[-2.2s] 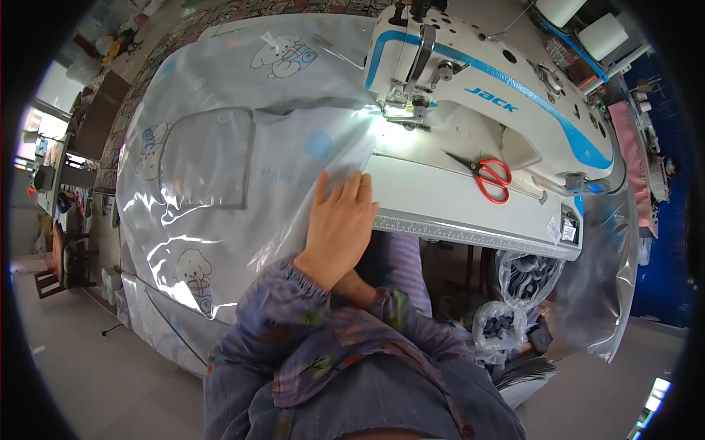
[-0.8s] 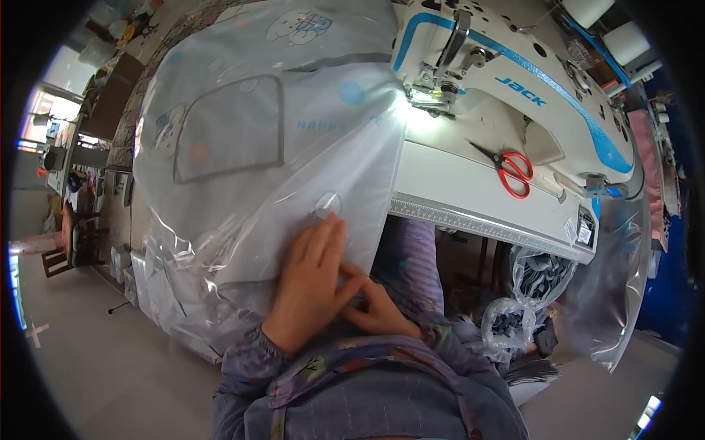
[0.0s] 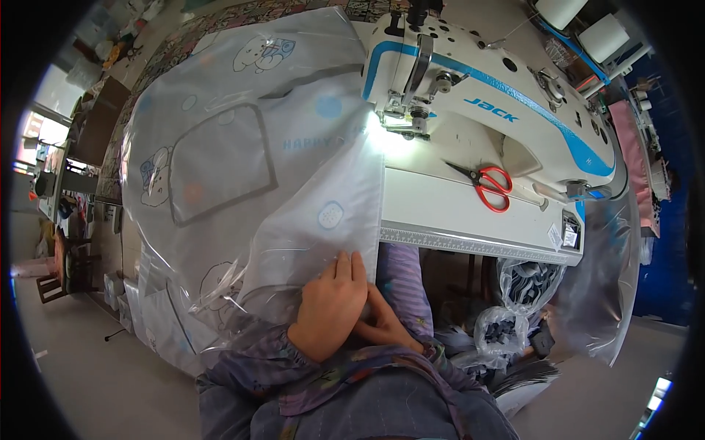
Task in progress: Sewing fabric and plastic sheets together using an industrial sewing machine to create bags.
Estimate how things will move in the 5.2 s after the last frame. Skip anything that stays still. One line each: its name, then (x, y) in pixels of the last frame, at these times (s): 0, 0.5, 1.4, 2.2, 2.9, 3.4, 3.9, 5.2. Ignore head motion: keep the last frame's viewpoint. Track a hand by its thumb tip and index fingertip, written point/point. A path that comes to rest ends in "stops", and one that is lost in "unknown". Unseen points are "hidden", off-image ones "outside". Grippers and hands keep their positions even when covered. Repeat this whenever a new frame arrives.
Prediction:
gray puppy-print fabric cover with clear plastic layer: (275, 176) (276, 170) (264, 178) (270, 171) (265, 157) (274, 153) (278, 152) (356, 183)
left hand: (348, 285)/(353, 254) (359, 235)/(362, 211) (326, 290)/(345, 244) (364, 266)/(364, 233) (380, 202)/(375, 178) (375, 174)/(374, 156) (338, 194)/(346, 161) (235, 102)/(256, 90)
right hand: (347, 323)/(348, 279) (350, 287)/(355, 248) (309, 298)/(310, 258) (336, 304)/(345, 257) (351, 252)/(360, 217) (360, 250)/(369, 225) (325, 325)/(310, 311) (373, 277)/(384, 250)

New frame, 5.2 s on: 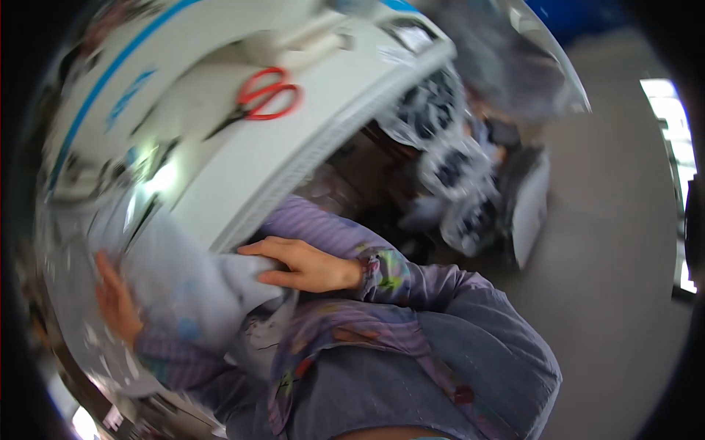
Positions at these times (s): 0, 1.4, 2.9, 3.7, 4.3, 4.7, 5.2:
gray puppy-print fabric cover with clear plastic layer: (149, 269) (135, 279) (101, 323) (87, 345) (124, 286) stops
light gray fabric strap: hidden (311, 190) (204, 162) (156, 204) (138, 223) (131, 237) (124, 242)
left hand: (93, 280)/(92, 256) (272, 177)/(283, 178) (127, 266)/(114, 231) (172, 217)/(169, 215) (168, 233)/(161, 216) (172, 239)/(168, 218) (164, 230)/(165, 208)
right hand: (269, 275)/(252, 248) (361, 176)/(364, 190) (229, 186)/(214, 175) (40, 300)/(28, 284) (164, 192)/(175, 190) (175, 189)/(183, 184) (253, 307)/(252, 313)

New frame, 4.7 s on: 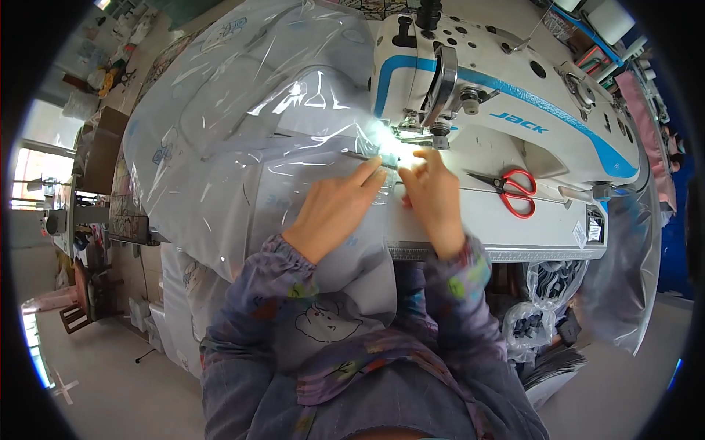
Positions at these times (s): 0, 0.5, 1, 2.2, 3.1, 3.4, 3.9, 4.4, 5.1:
gray puppy-print fabric cover with clear plastic layer: (281, 176) (282, 172) (277, 176) (287, 184) (289, 173) (288, 169) (289, 213) (279, 226) (277, 244)
light gray fabric strap: (342, 156) (325, 147) (323, 139) (317, 154) (312, 130) (307, 126) (282, 92) stops
left hand: (362, 196)/(376, 179) (362, 180)/(380, 168) (363, 176)/(377, 167) (377, 187)/(391, 163) (380, 168)/(389, 157) (381, 170)/(389, 155) (285, 327)/(280, 318) (263, 288)/(261, 293) (170, 209)/(137, 207)
right hand: (405, 169)/(410, 171) (381, 311)/(381, 315) (340, 309)/(327, 293) (394, 194)/(396, 157) (452, 138)/(450, 138) (454, 161)/(455, 153) (430, 296)/(423, 282) (300, 370)/(294, 356) (381, 355)/(370, 309)

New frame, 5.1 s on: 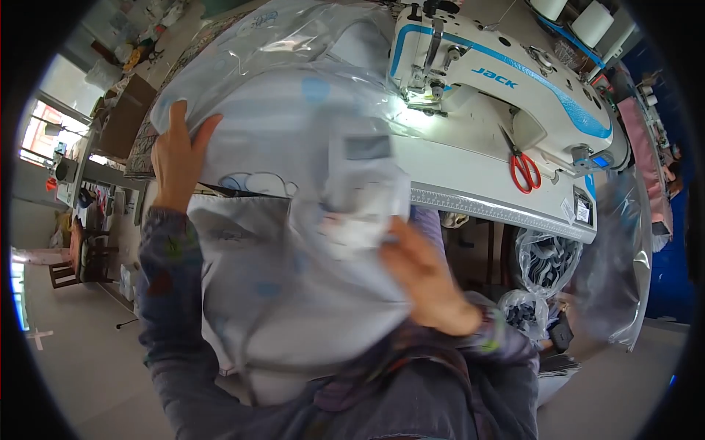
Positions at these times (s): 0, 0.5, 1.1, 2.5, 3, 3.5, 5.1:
gray puppy-print fabric cover with clear plastic layer: (297, 165) (322, 154) (321, 143) (304, 152) (304, 152) (304, 152) (318, 141)
red-handled scissors: (520, 163) (520, 163) (520, 163) (439, 150) (373, 148) (304, 150) (504, 150)
left hand: (215, 116)/(185, 112) (259, 221)/(239, 221) (365, 158)/(379, 145) (402, 165)/(414, 169) (409, 169)/(425, 174) (418, 178)/(436, 185) (372, 144)/(393, 135)
right hand: (382, 262)/(375, 219) (516, 234)/(513, 224) (420, 236)/(403, 210) (443, 168)/(435, 169) (373, 169)/(365, 159) (298, 172)/(303, 163) (534, 210)/(535, 199)

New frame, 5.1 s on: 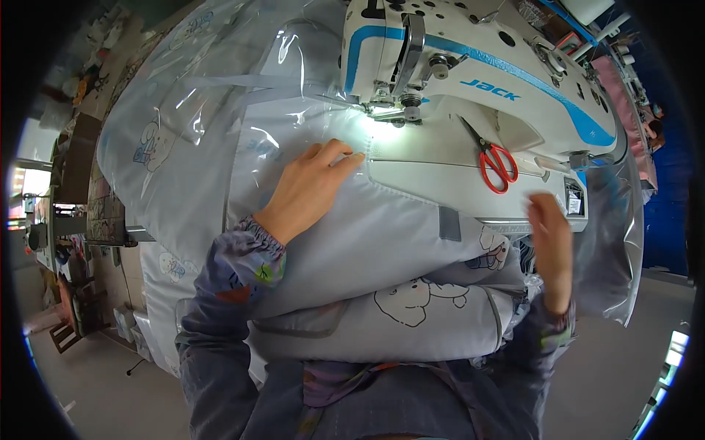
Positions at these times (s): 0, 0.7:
left hand: (334, 175)/(358, 159) (348, 166)/(361, 155)
right hand: (526, 222)/(527, 208) (391, 188)/(379, 172)

